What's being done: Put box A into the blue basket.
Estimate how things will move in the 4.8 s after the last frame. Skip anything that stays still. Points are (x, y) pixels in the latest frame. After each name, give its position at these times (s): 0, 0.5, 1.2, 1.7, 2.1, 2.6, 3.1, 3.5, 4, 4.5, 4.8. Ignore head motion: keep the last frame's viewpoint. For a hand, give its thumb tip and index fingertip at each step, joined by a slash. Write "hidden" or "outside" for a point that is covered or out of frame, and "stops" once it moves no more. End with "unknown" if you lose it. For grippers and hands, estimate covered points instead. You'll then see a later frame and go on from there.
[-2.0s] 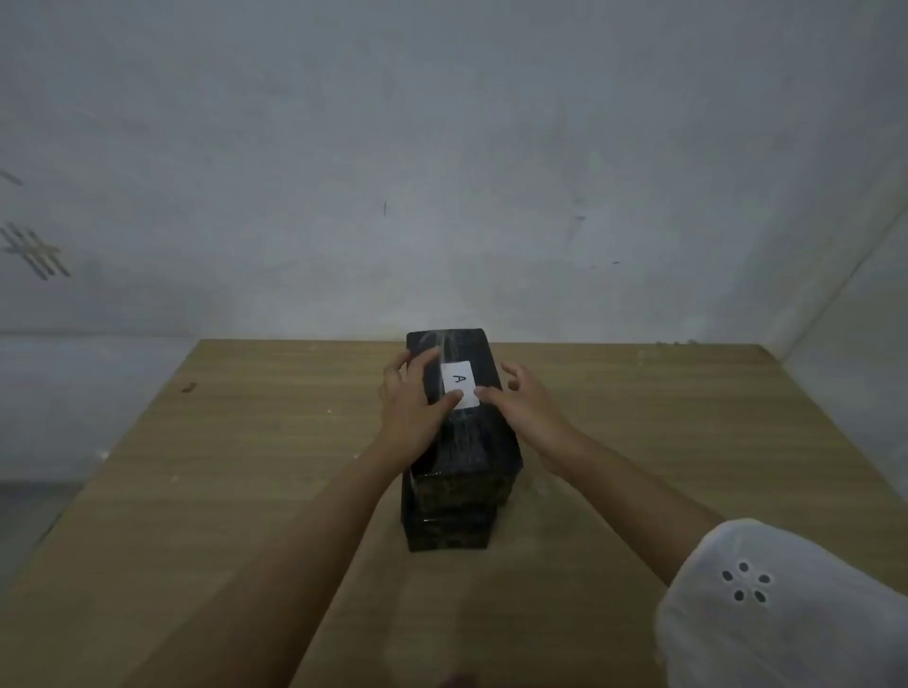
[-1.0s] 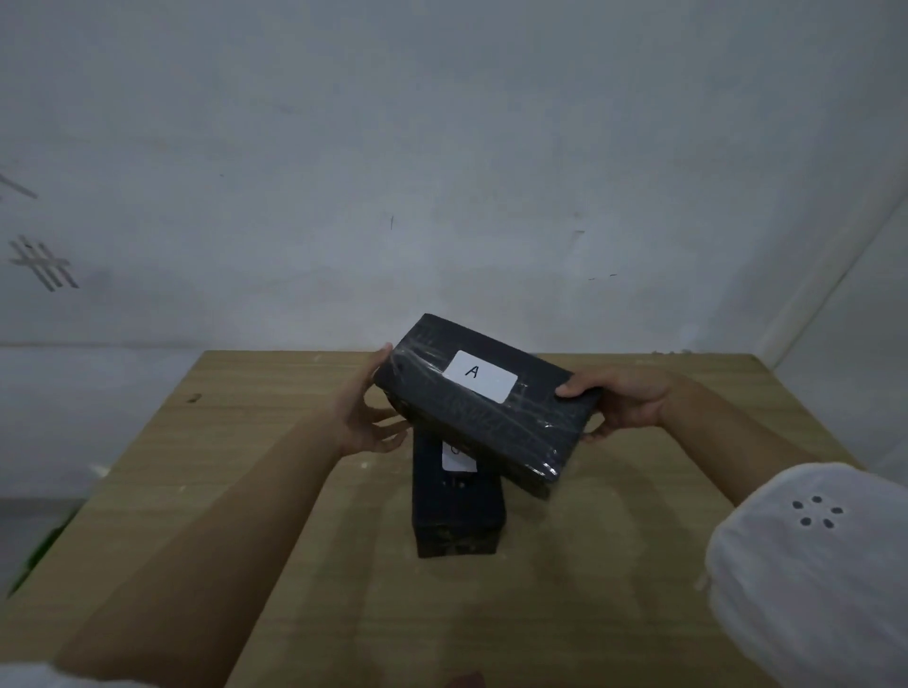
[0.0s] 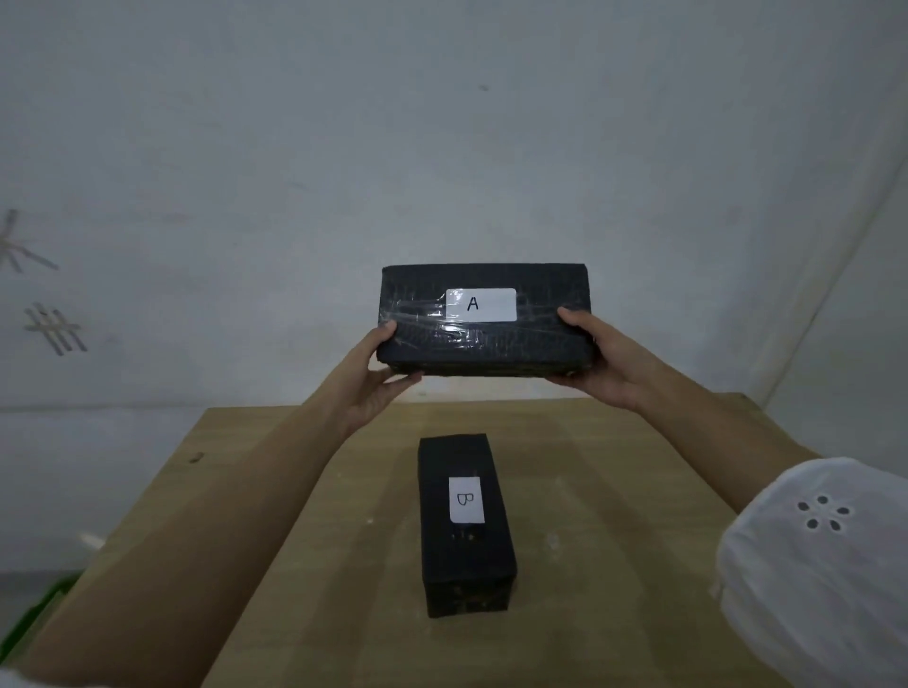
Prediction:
black box labeled A: (484, 318) (465, 200) (422, 297) (383, 378) (140, 414) outside outside outside outside (83, 517) (141, 564)
left hand: (400, 325)/(404, 332) (362, 225)/(373, 208) (312, 263)/(339, 305) (277, 340)/(301, 360) (32, 378)/(82, 395) outside outside outside outside (38, 516)/(60, 508) (100, 569)/(115, 559)
right hand: (553, 315)/(544, 317) (560, 214)/(558, 185) (525, 261)/(512, 284) (486, 337)/(479, 362) (283, 355)/(295, 377) outside outside outside (40, 452)/(47, 451) (139, 510)/(135, 516) (187, 557)/(186, 562)

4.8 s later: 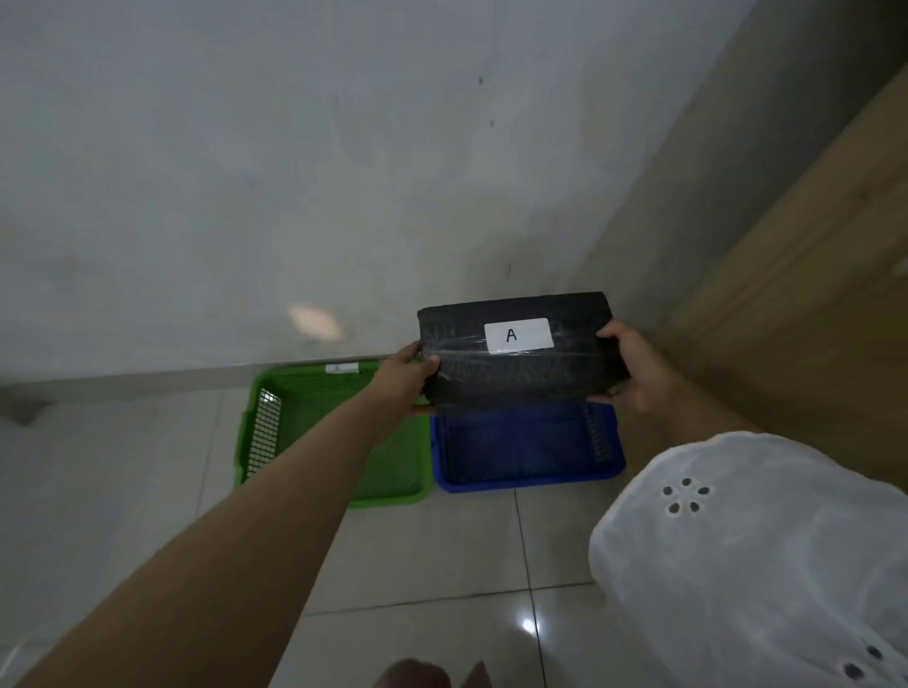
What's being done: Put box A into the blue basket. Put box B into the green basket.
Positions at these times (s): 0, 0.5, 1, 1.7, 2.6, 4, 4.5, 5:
black box labeled A: (519, 350) (516, 405) (517, 413) (528, 421) (528, 421) (528, 421) hidden hidden
left hand: (438, 361)/(430, 344) (460, 423)/(454, 400) (473, 433)/(467, 410) (490, 391)/(468, 360) unknown
right hand: (592, 335)/(588, 343) (567, 394)/(565, 396) (566, 406)/(566, 396) (542, 372)/(577, 365) unknown

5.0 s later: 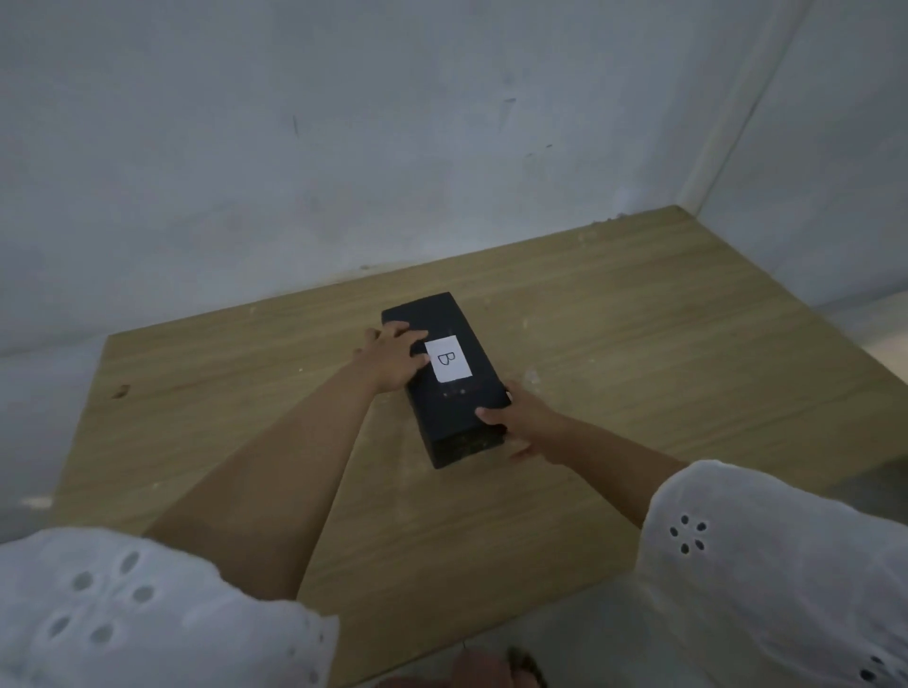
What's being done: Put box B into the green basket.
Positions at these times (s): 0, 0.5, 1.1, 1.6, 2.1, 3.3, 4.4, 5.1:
black box labeled B: (445, 377) (447, 366) (440, 358) (415, 359) (362, 143) (319, 25) (24, 271) outside
left hand: (427, 353)/(424, 329) (405, 343)/(407, 326) (385, 341)/(377, 322) (337, 376)/(336, 372) (234, 153)/(199, 92) outside outside outside
right hand: (475, 410)/(481, 387) (514, 369)/(491, 354) (484, 341)/(487, 366) (462, 332)/(463, 327) (443, 93)/(439, 71) outside outside/(46, 249) outside

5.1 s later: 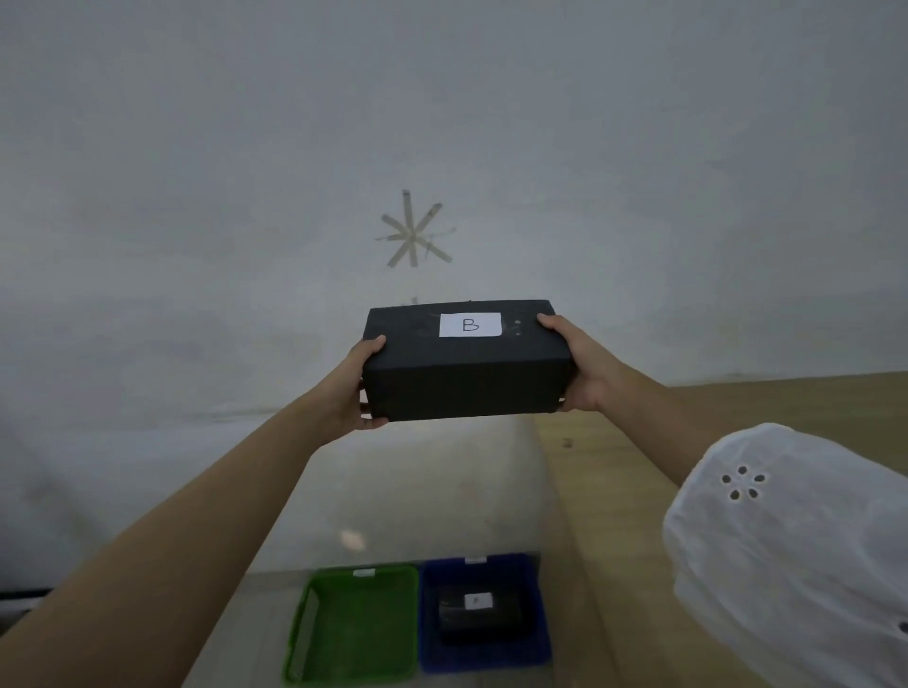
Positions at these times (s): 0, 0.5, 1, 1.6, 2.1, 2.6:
black box labeled B: (467, 359) (283, 402) (300, 485) (340, 573) (350, 599) (353, 616)
left hand: (385, 343)/(386, 360) (208, 391)/(220, 387) (247, 488)/(249, 475) (303, 583)/(298, 571) (317, 604)/(311, 596) (319, 622)/(323, 614)
right hand: (528, 320)/(527, 344) (337, 375)/(345, 389) (348, 462)/(343, 471) (379, 554)/(374, 568) (387, 585)/(390, 591) (389, 602)/(391, 610)

